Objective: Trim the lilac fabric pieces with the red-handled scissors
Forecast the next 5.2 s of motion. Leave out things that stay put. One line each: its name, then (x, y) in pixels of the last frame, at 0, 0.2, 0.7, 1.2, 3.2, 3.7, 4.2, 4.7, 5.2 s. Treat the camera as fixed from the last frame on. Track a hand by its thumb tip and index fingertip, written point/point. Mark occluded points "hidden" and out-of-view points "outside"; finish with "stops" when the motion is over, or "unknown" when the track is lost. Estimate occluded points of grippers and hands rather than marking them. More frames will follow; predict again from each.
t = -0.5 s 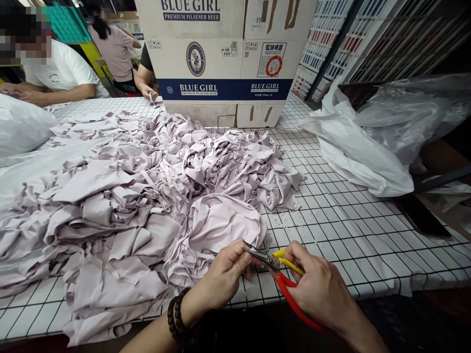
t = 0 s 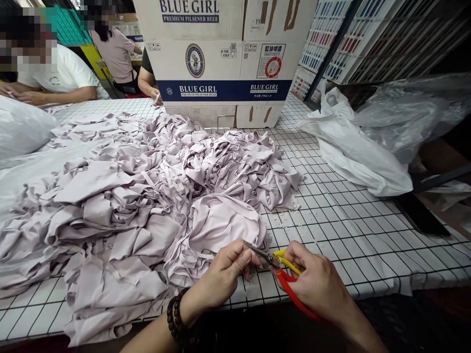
red and yellow handled scissors: (280, 268) (307, 255) (268, 219) (309, 269) hidden (245, 197) (298, 236) (278, 274) (259, 252)
lilac fabric piece: (227, 224) (229, 224) (228, 230) (231, 254) hidden hidden hidden hidden hidden
lilac fabric piece: hidden hidden hidden hidden (195, 168) (196, 179) (174, 249) (204, 236) (205, 236)
left hand: (254, 250)/(259, 266) (246, 250)/(252, 265) (198, 219)/(197, 207) (182, 263)/(181, 238) (192, 161)/(192, 156) (195, 147)/(187, 163) (222, 189)/(210, 198) (238, 231)/(235, 265) (226, 247)/(233, 251)
right hand: (275, 268)/(296, 268) (285, 253)/(299, 259) (268, 216)/(278, 213) (287, 266)/(300, 259) unknown

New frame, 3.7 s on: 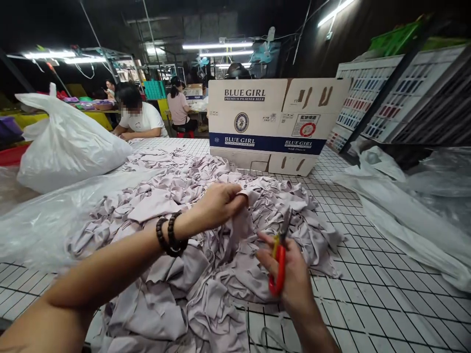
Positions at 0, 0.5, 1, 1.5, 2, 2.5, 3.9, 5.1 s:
red and yellow handled scissors: (280, 251) (343, 316) outside (292, 321) (263, 276) (277, 291) (270, 306) (268, 300)
lilac fabric piece: (237, 224) (219, 290) (234, 281) (235, 282) (228, 273) (233, 266) (227, 272) (225, 281)
left hand: (241, 197)/(233, 209) (266, 244)/(255, 250) (271, 287)/(262, 329) (257, 303)/(261, 309) (234, 273)/(240, 290) (237, 267)/(243, 287) (247, 280)/(252, 300) (214, 299)/(215, 293)
right hand: (260, 251)/(272, 244) (310, 308)/(301, 315) (283, 341)/(291, 348) (268, 316)/(284, 307) (242, 271)/(256, 267) (256, 287)/(272, 281) (266, 304)/(283, 306) (250, 291)/(267, 293)

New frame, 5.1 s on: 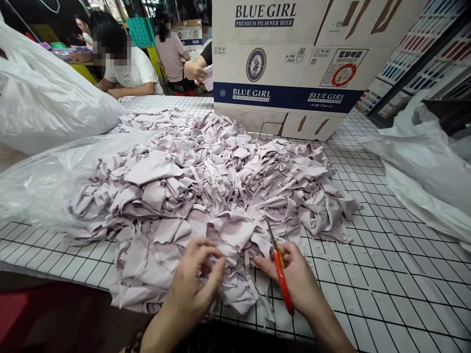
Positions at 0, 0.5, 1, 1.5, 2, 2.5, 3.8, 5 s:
red and yellow handled scissors: (279, 263) (386, 232) (402, 209) (308, 246) (297, 238) (286, 230) (295, 255) (288, 260)
lilac fabric piece: (235, 245) (234, 253) (258, 222) (265, 229) (256, 225) (252, 223) (261, 222) (258, 223)
left hand: (225, 262)/(225, 256) (200, 230)/(198, 233) (230, 168)/(228, 174) (267, 236)/(259, 235) (262, 245)/(262, 245) (271, 241)/(268, 248) (265, 227)/(263, 241) (264, 235)/(260, 248)
right hand: (261, 255)/(277, 257) (338, 227)/(365, 223) (370, 204)/(402, 210) (284, 246)/(300, 244) unknown

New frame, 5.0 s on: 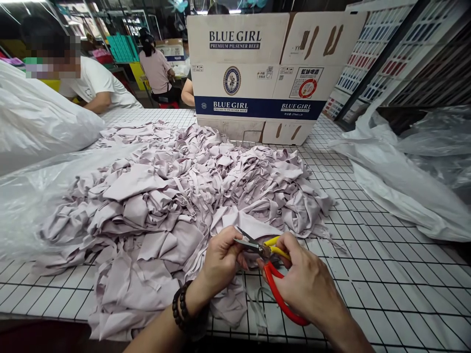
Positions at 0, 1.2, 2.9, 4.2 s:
red and yellow handled scissors: (271, 261) (272, 264) (296, 233) (325, 298)
lilac fabric piece: (239, 227) (238, 230) (243, 259) (230, 267)
left hand: (247, 239)/(244, 252) (249, 240)/(246, 255) (224, 221)/(226, 231) (184, 235)/(188, 235)
right hand: (264, 259)/(279, 256) (271, 261)/(285, 263) (276, 232)/(291, 230) (295, 294)/(309, 286)

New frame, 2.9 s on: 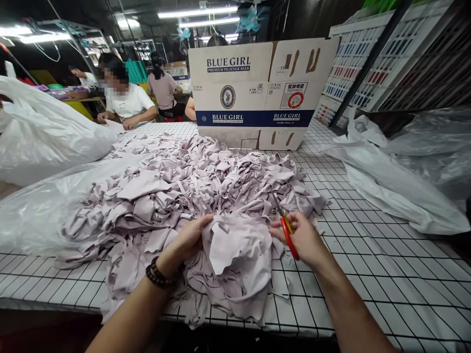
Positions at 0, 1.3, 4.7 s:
red and yellow handled scissors: (285, 227) (311, 283) (285, 195)
lilac fabric piece: (237, 250) (226, 257) hidden
left hand: (220, 216)/(222, 226) (185, 229)/(189, 228) (223, 209)/(220, 222)
right hand: (267, 226)/(281, 224) (284, 281)/(298, 275) (271, 190)/(279, 193)

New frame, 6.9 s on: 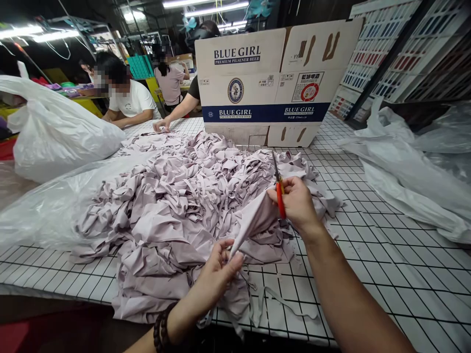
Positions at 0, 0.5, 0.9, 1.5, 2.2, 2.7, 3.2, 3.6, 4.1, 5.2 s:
red and yellow handled scissors: (279, 186) (268, 190) (268, 258) (283, 252) (286, 277) (285, 278) (285, 278) (285, 278) (300, 281) (328, 267)
lilac fabric piece: (259, 224) (253, 227) (250, 227) (252, 229) (253, 228) (254, 229) (254, 229) (254, 228) (254, 230) (275, 251)
left hand: (243, 257)/(235, 244) (245, 265)/(252, 270) (257, 252)/(265, 267) (252, 243)/(256, 260) (254, 250)/(253, 273) (257, 254)/(254, 273) (257, 253)/(254, 272) (258, 252)/(259, 272) (258, 252)/(258, 271) (244, 233)/(242, 237)
right hand: (263, 190)/(281, 186) (261, 194)/(275, 190) (255, 252)/(260, 246) (262, 248)/(276, 243) (276, 274)/(294, 270) (277, 272)/(294, 274) (276, 274)/(297, 280) (278, 275)/(302, 283) (278, 274)/(307, 279) (314, 263)/(334, 270)

